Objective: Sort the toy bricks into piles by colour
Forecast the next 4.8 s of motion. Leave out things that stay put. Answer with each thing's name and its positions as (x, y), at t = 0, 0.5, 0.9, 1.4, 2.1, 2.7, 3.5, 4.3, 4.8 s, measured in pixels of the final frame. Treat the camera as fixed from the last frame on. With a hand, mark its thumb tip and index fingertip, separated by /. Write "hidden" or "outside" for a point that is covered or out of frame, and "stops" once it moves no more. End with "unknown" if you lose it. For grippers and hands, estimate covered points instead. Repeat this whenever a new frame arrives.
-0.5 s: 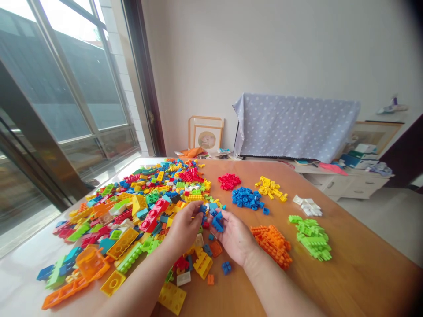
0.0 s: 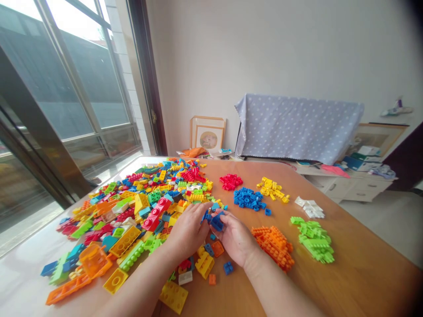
small blue square brick: (228, 268) (228, 268) (228, 268) (228, 268) (228, 268) (229, 269) (228, 230) (267, 206) hidden
long blue brick: (217, 224) (209, 217) (205, 228) stops
blue studded brick: (207, 217) (203, 210) (200, 201) (197, 203) hidden hidden hidden hidden hidden
left hand: (209, 223)/(216, 207) (208, 216)/(210, 207) (202, 204)/(201, 201) (195, 200)/(199, 196) (200, 216)/(207, 208) (203, 218)/(207, 216) (202, 215)/(206, 215) (202, 212)/(204, 213) (194, 206)/(198, 204)
right hand: (221, 216)/(220, 211) (222, 216)/(221, 206) (219, 222)/(213, 211) (216, 229)/(208, 219) (227, 238)/(222, 236) (237, 270)/(228, 269) (233, 231)/(228, 229) (265, 201)/(266, 200) (265, 196)/(263, 195)

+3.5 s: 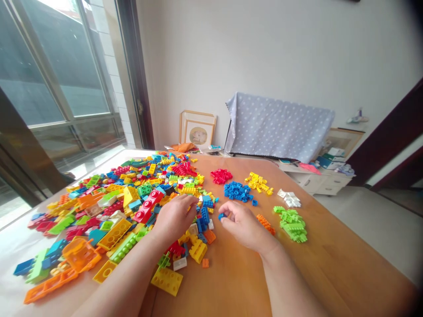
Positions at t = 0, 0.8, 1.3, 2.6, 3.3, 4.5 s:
small blue square brick: (222, 217) (255, 197) hidden hidden hidden hidden
light blue arch brick: hidden hidden hidden (152, 195) (153, 222) (153, 222)
left hand: (196, 206)/(199, 206) (196, 203)/(198, 204) (188, 197)/(191, 196) (140, 185)/(143, 179) (141, 181)/(142, 178) (133, 182)/(135, 178)
right hand: (226, 219)/(221, 217) (253, 193)/(254, 193) (253, 188)/(251, 188) (169, 200)/(171, 188) (179, 194)/(179, 181) (164, 209)/(161, 199)

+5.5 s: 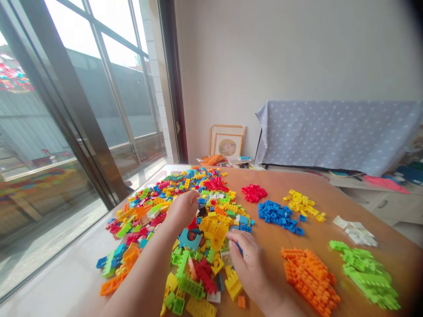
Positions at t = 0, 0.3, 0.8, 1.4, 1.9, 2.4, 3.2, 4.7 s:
left hand: (197, 201)/(200, 199) (203, 197)/(205, 196) (215, 187)/(210, 179) (208, 207)/(210, 203) (199, 195)/(200, 194) (200, 193)/(202, 192) (215, 197)/(219, 195) (235, 229)/(235, 215)
right hand: (234, 244)/(226, 238) (233, 247)/(225, 240) (231, 244)/(226, 240) (232, 244)/(226, 240) (232, 244)/(226, 240) (232, 243)/(226, 239) (233, 241)/(226, 238) (242, 233)/(239, 225)

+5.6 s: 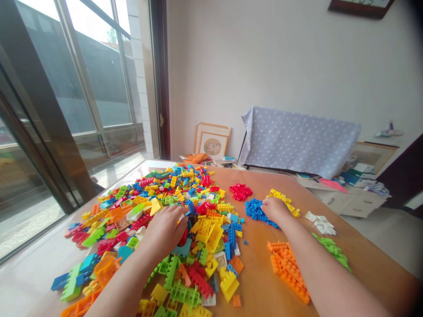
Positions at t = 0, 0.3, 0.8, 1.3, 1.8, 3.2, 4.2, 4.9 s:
small red brick: hidden hidden hidden hidden hidden (207, 202) (234, 189) (230, 189)
light blue arch brick: (183, 248) (183, 248) (183, 248) (183, 248) (183, 259) stops
left hand: (186, 217)/(190, 213) (187, 218)/(188, 215) (183, 219)/(179, 219) (167, 208)/(164, 217) (158, 203)/(162, 201) (171, 219)/(176, 215) stops
right hand: (265, 207)/(264, 212) (265, 205)/(264, 206) (224, 207)/(221, 204) (179, 228)/(175, 219) (194, 245)/(187, 244) (213, 209)/(205, 205) (234, 182)/(236, 183) (229, 191)/(229, 187)

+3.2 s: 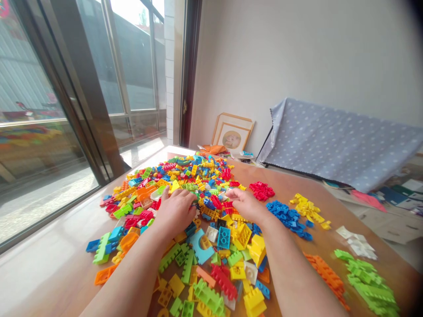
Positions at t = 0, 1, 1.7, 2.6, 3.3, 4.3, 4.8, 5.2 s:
small red brick: (228, 195) (257, 187) (252, 186) (264, 185) hidden hidden hidden hidden
left hand: (193, 206)/(198, 203) (195, 206)/(198, 203) (195, 204)/(197, 202) (196, 203)/(196, 201) (188, 193)/(190, 192) (192, 210)/(194, 209) stops
right hand: (234, 204)/(226, 198) (258, 179)/(261, 180) (251, 187)/(251, 184) (264, 182)/(264, 181) (201, 205)/(198, 194) (202, 206)/(205, 205) (231, 185)/(231, 183) unknown

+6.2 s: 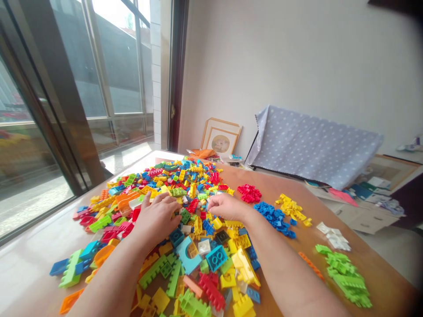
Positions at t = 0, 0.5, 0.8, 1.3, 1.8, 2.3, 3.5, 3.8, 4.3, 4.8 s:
small red brick: (207, 205) (209, 194) (248, 187) hidden hidden hidden hidden hidden hidden hidden
left hand: (180, 216)/(182, 214) (180, 215)/(182, 213) (180, 214)/(181, 213) (181, 214)/(182, 213) (182, 215)/(183, 214) (181, 213)/(183, 215) (207, 198)/(208, 194) (191, 196)/(185, 192) (196, 188)/(197, 186) (177, 185)/(177, 186)
right hand: (211, 213)/(209, 213) (209, 202)/(210, 200) (245, 185)/(248, 186) (242, 196)/(240, 194) (235, 233)/(229, 226) (225, 245)/(217, 235) (226, 247)/(221, 237) (226, 236)/(222, 224) (226, 242)/(220, 232) (225, 240)/(220, 234)

